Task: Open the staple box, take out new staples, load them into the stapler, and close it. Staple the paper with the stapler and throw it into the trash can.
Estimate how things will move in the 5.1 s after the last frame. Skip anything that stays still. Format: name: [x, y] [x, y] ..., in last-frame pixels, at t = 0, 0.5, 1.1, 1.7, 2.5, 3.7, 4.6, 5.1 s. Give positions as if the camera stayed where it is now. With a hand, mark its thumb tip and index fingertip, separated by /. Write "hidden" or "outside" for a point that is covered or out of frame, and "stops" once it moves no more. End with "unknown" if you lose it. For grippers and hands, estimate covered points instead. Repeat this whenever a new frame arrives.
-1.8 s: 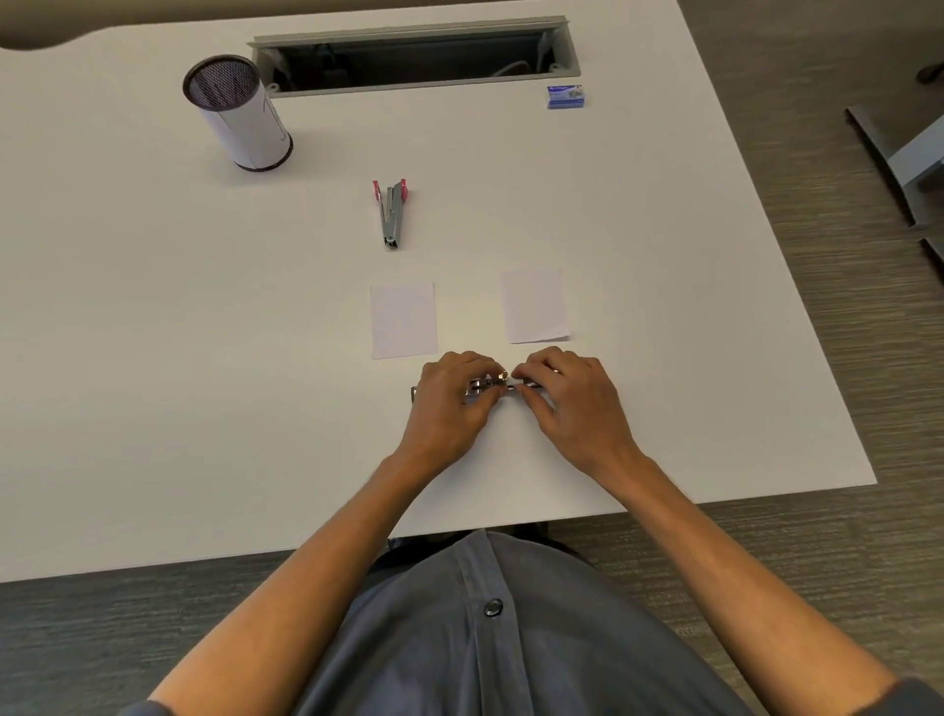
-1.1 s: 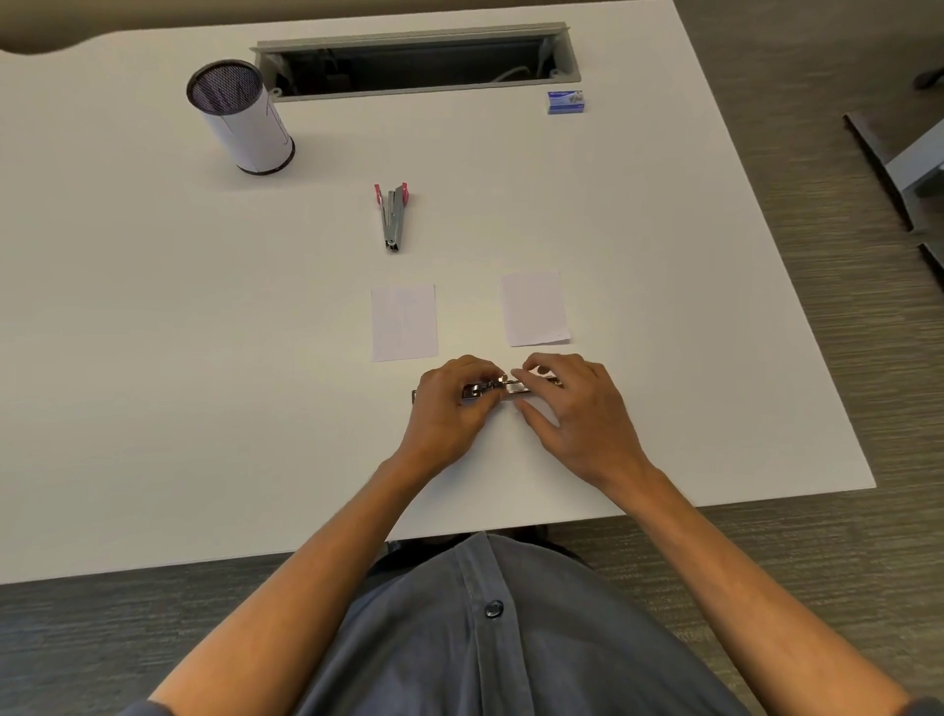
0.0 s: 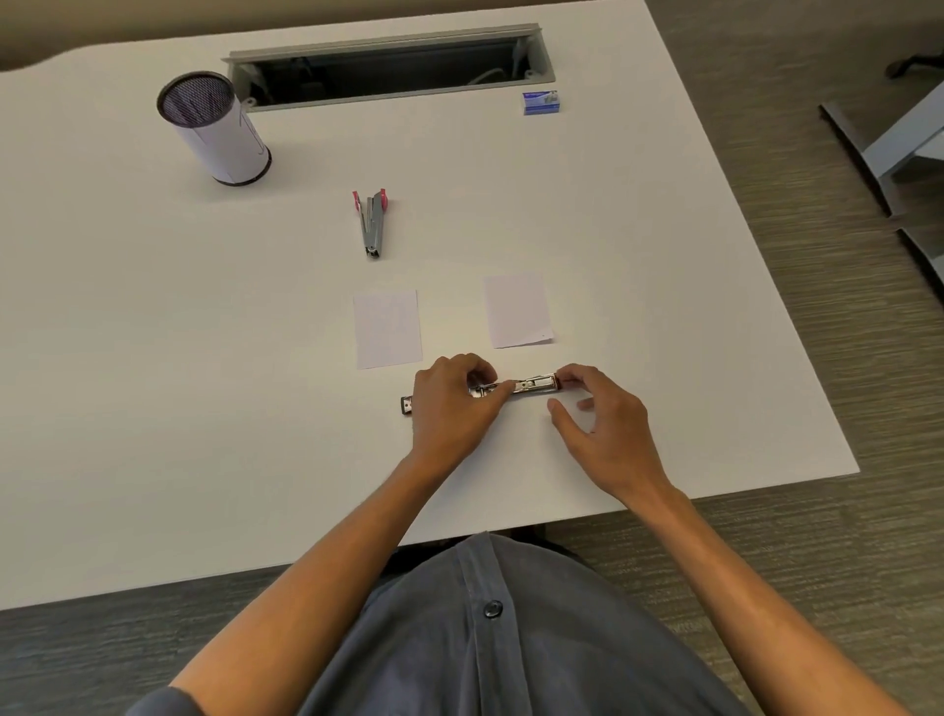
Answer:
black-tipped metal stapler: [499, 390] [485, 394] [489, 390] [490, 366] [510, 388] [553, 367] [594, 353] [564, 345]
left hand: [513, 379]/[497, 380] [462, 411]/[450, 379] [448, 398]/[439, 382] [514, 392]/[485, 334] [516, 394]/[528, 375] [509, 391]/[532, 404] [510, 320]/[505, 284] [506, 316]/[498, 273]
right hand: [550, 406]/[558, 372] [540, 395]/[541, 374] [538, 397]/[541, 383] [516, 366]/[522, 359] [516, 361]/[495, 356] [571, 315]/[518, 330] [602, 312]/[566, 331] [547, 347]/[547, 332]

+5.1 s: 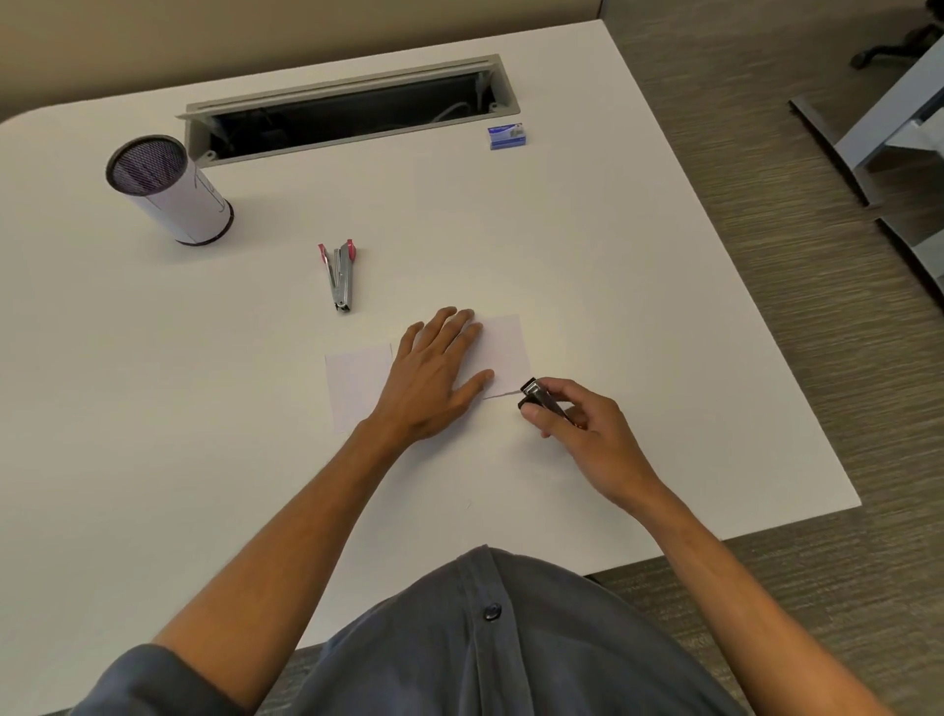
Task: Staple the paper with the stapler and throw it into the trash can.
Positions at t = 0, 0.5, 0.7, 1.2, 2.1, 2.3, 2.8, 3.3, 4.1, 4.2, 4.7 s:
black-tipped metal stapler: [544, 403] [533, 429] [532, 437] [516, 457] [525, 461] stops
small white paper: [500, 354] [500, 354] [500, 354] [500, 353] [513, 361] [519, 356] [524, 366] [523, 370] [531, 392] [529, 393] [512, 381]
left hand: [485, 367]/[474, 320] [484, 371]/[469, 322] [487, 375]/[468, 319] [491, 377]/[468, 317] [502, 370]/[491, 346] [513, 372]/[502, 351] [494, 360]/[507, 360] [479, 366]/[500, 352] [490, 369]/[510, 370] [485, 359]/[505, 370] [513, 403]/[518, 381]
right hand: [527, 405]/[528, 386] [501, 449]/[507, 397] [501, 459]/[505, 406] [491, 478]/[488, 431] [527, 385]/[544, 325] [529, 370]/[533, 317] [544, 359]/[543, 330] [538, 389]/[544, 331] [533, 357]/[529, 367] [532, 360]/[528, 371] [554, 352]/[541, 369]

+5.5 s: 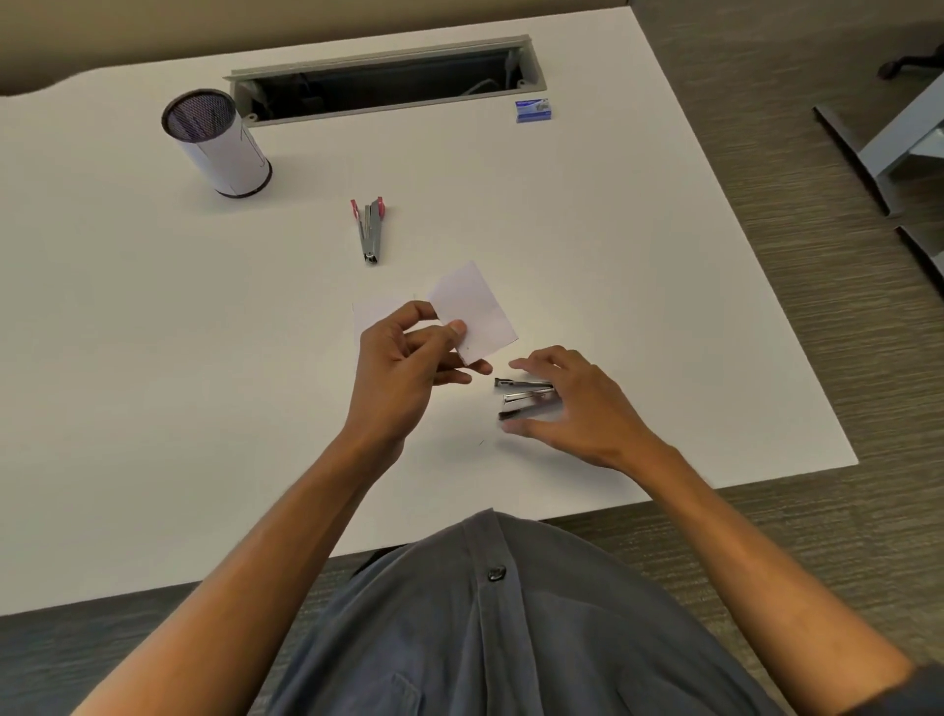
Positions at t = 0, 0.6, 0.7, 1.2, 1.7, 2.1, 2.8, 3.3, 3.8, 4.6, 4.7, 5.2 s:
black-tipped metal stapler: [529, 397] [535, 380] [533, 365] [553, 370] [554, 364] [556, 364] [548, 360] [529, 295] [511, 209] [504, 218] [498, 206] [498, 206]
small white paper: [474, 312] [464, 318] [467, 310] [504, 316] [510, 313] [528, 324] [520, 316] [437, 295] [429, 296] [429, 280] [427, 275] [462, 211]
left hand: [457, 322]/[464, 318] [436, 315]/[454, 307] [436, 307]/[455, 301] [470, 301]/[495, 295] [477, 295]/[507, 286] [496, 307]/[526, 301] [486, 320]/[508, 298] [405, 309]/[417, 281] [401, 310]/[408, 285] [400, 295]/[413, 266] [398, 286]/[413, 258] [423, 208]/[454, 176]
right hand: [502, 424]/[511, 362] [512, 398]/[516, 364] [521, 378]/[520, 351] [554, 331]/[514, 344] [551, 318]/[515, 346] [540, 325]/[515, 348] [531, 321]/[510, 342] [508, 255]/[514, 252] [483, 194]/[514, 206] [477, 184]/[525, 209] [484, 157]/[523, 175] [479, 235]/[471, 251]

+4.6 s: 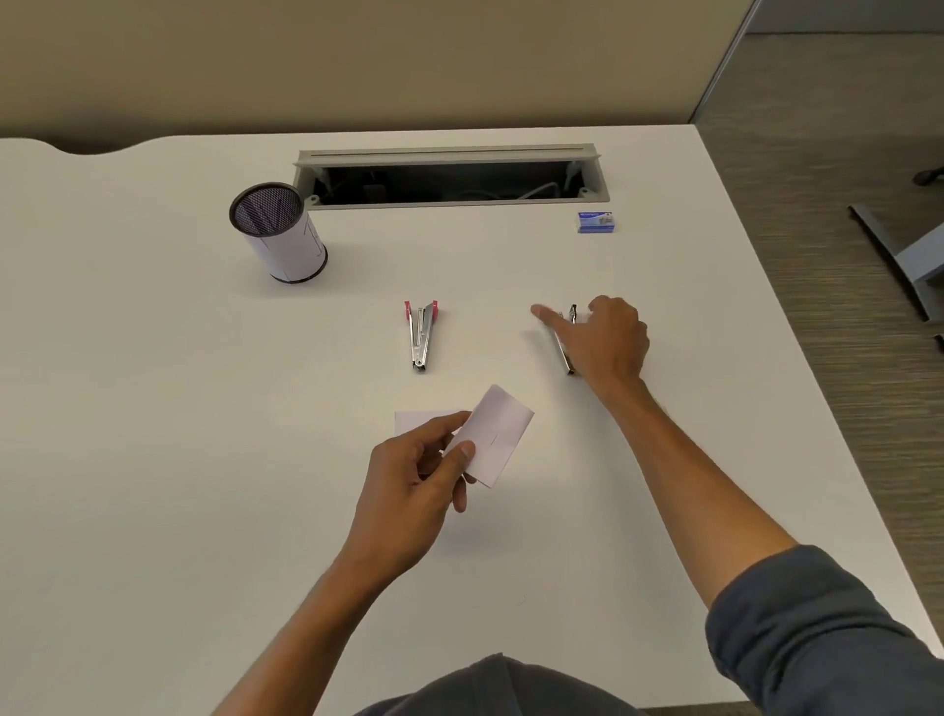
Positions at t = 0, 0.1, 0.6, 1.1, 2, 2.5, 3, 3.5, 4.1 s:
small white paper: [493, 433] [493, 429] [563, 417] [636, 446] [647, 529] [587, 505] [489, 397] [373, 279] [288, 183]
left hand: [459, 443]/[479, 416] [459, 437]/[482, 413] [525, 425]/[568, 402] [614, 487]/[650, 431] [572, 504]/[603, 499] [487, 475]/[509, 467] [386, 444]/[381, 417] [289, 435]/[278, 401] [273, 432]/[270, 396]
right hand: [540, 305]/[587, 333] [556, 290]/[590, 302] [583, 456]/[573, 476] [685, 537]/[640, 516] [690, 559]/[724, 560] [702, 540]/[736, 539] [551, 449]/[555, 443] [389, 305]/[401, 295] [294, 185]/[300, 191]

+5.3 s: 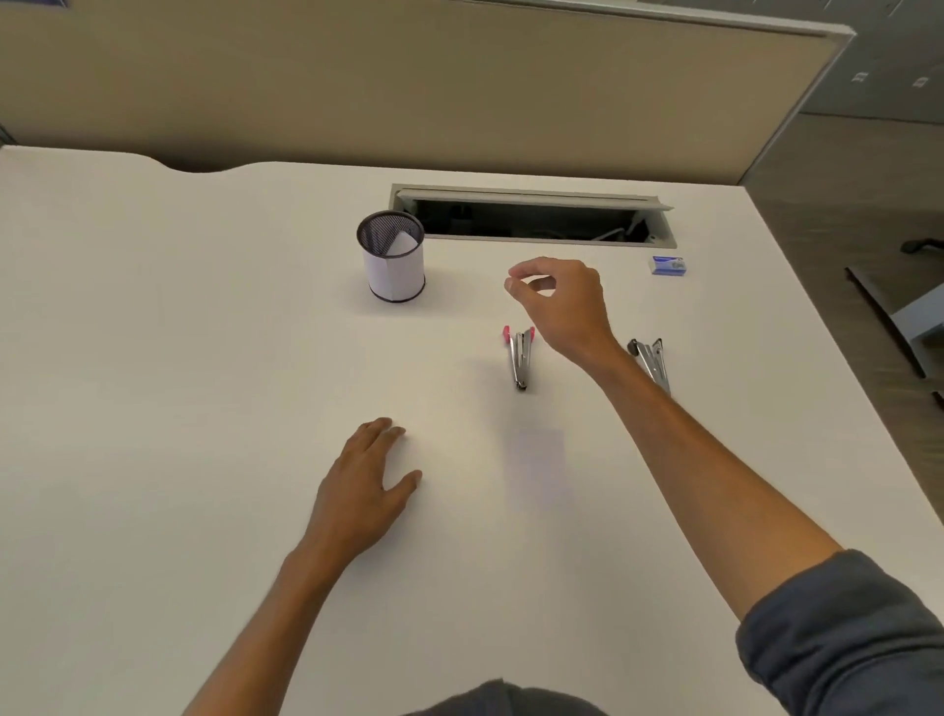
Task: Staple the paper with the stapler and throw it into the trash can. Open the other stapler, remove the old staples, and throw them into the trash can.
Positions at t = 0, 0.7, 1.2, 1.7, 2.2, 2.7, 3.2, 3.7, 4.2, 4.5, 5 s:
pink-tipped metal stapler: [519, 357] [519, 357] [519, 357] [519, 357] [526, 355] [584, 382] [667, 450] [785, 496] [893, 544] [926, 575] [899, 564]
left hand: [415, 466]/[399, 423] [443, 498]/[425, 456] [447, 502]/[424, 458] [446, 500]/[425, 456] [444, 500]/[426, 458] [514, 488]/[490, 433] [632, 463]/[645, 425] [746, 489]/[760, 464] [835, 538]/[826, 508] [884, 565]/[872, 532] [869, 558]/[885, 504]
right hand: [511, 278]/[511, 275] [579, 383]/[578, 377] [546, 389]/[555, 372] [509, 369]/[537, 362] [525, 364]/[544, 373] [580, 402]/[598, 402] [666, 489]/[665, 463] [825, 534]/[767, 476] [942, 557]/[880, 520] [915, 548]/[906, 523] [880, 543]/[868, 519]

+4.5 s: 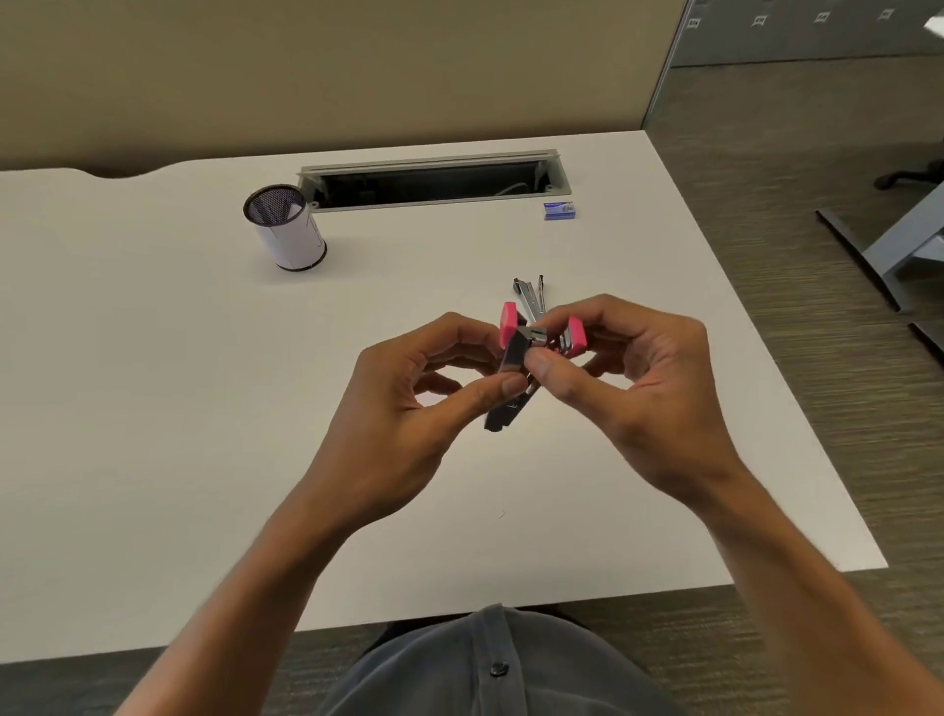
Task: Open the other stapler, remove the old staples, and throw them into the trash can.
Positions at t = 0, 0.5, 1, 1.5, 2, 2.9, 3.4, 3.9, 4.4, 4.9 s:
pink-tipped metal stapler: [527, 366] [533, 370] [488, 409] [496, 452] [499, 476] [511, 477] stops
left hand: [519, 372]/[520, 351] [524, 374]/[533, 328] [472, 396]/[465, 371] [457, 467]/[450, 446] [461, 486]/[457, 469] [506, 496]/[494, 455] [532, 481]/[527, 470] [533, 482]/[528, 473] [528, 478]/[528, 471] [520, 477]/[526, 471]
right hand: [528, 350]/[530, 334] [532, 361]/[539, 349] [554, 393]/[551, 375] [560, 449]/[559, 422] [557, 475]/[553, 460] [564, 499]/[562, 470] [543, 506]/[546, 475] [532, 501]/[537, 472] [534, 470]/[534, 470] [527, 470]/[525, 471]

